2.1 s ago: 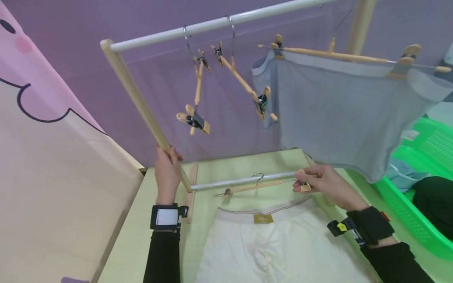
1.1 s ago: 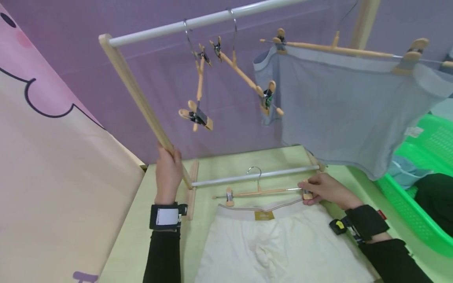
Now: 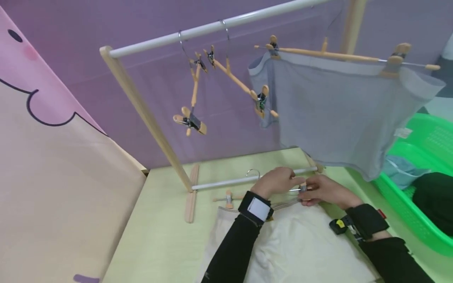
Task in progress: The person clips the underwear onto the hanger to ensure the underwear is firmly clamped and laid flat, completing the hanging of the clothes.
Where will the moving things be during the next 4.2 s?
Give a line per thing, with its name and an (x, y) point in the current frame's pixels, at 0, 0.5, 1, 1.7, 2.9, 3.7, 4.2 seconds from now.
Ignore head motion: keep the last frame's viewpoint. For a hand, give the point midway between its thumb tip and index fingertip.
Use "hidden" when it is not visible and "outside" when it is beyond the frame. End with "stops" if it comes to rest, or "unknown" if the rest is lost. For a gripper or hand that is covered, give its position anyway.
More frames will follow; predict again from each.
left hand: (299, 185) (308, 188) (307, 187) (306, 180) (306, 180) (261, 168) (223, 187)
right hand: (299, 193) (297, 190) (307, 197) (307, 201) (306, 189) stops

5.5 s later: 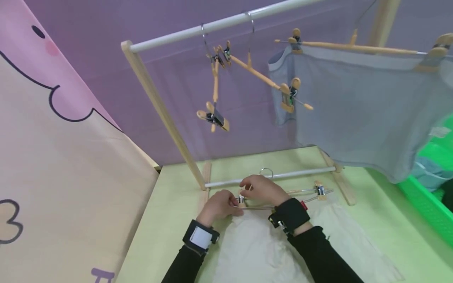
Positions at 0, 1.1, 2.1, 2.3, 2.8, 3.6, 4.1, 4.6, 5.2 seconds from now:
left hand: (241, 210) (243, 205) (239, 197) (238, 195) (238, 195) (239, 199) (238, 201) (237, 200) (233, 198)
right hand: (242, 190) (241, 186) (240, 184) (238, 186) (239, 184) (295, 175) (302, 200) (303, 197) (303, 197)

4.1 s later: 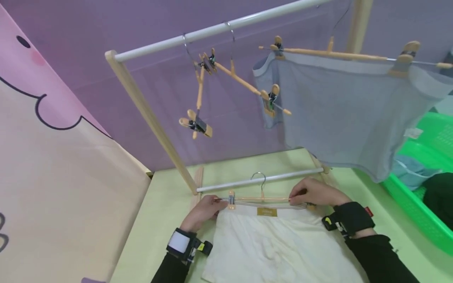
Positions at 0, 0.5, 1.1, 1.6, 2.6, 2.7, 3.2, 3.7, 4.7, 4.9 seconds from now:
wooden clip hanger: (263, 198) (263, 197) (264, 197) (265, 198) (264, 198) (264, 199) (265, 189) (275, 167) (308, 119) (312, 98)
white boxer shorts: (273, 247) (273, 246) (273, 246) (273, 246) (274, 245) (274, 246) (277, 240) (286, 220) (312, 164) (316, 149)
left hand: (229, 204) (228, 203) (224, 201) (200, 192) (186, 162) stops
right hand: (291, 202) (292, 198) (292, 198) (293, 199) (293, 199) (292, 198) (295, 190) (307, 172) (353, 132) (362, 110)

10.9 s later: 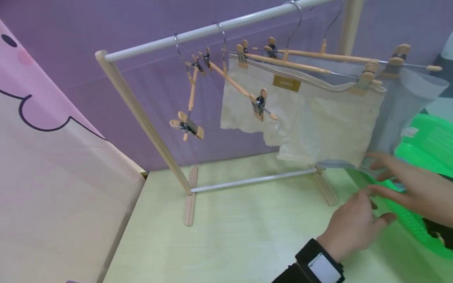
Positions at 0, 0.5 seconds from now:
left hand: (389, 202) (414, 197)
right hand: (368, 173) (378, 168)

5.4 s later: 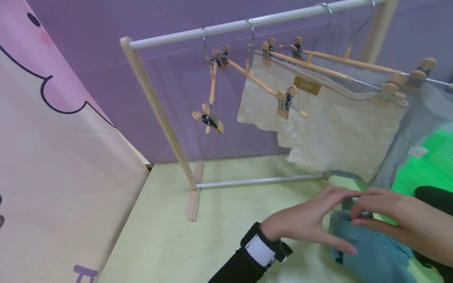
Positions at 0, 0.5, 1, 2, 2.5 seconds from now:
teal underwear: (372, 248) (350, 240) (311, 220) (296, 203) (286, 240)
left hand: (356, 219) (320, 215) (254, 199) (206, 183) (211, 197)
right hand: (356, 226) (327, 208) (327, 186) (370, 186) (346, 195)

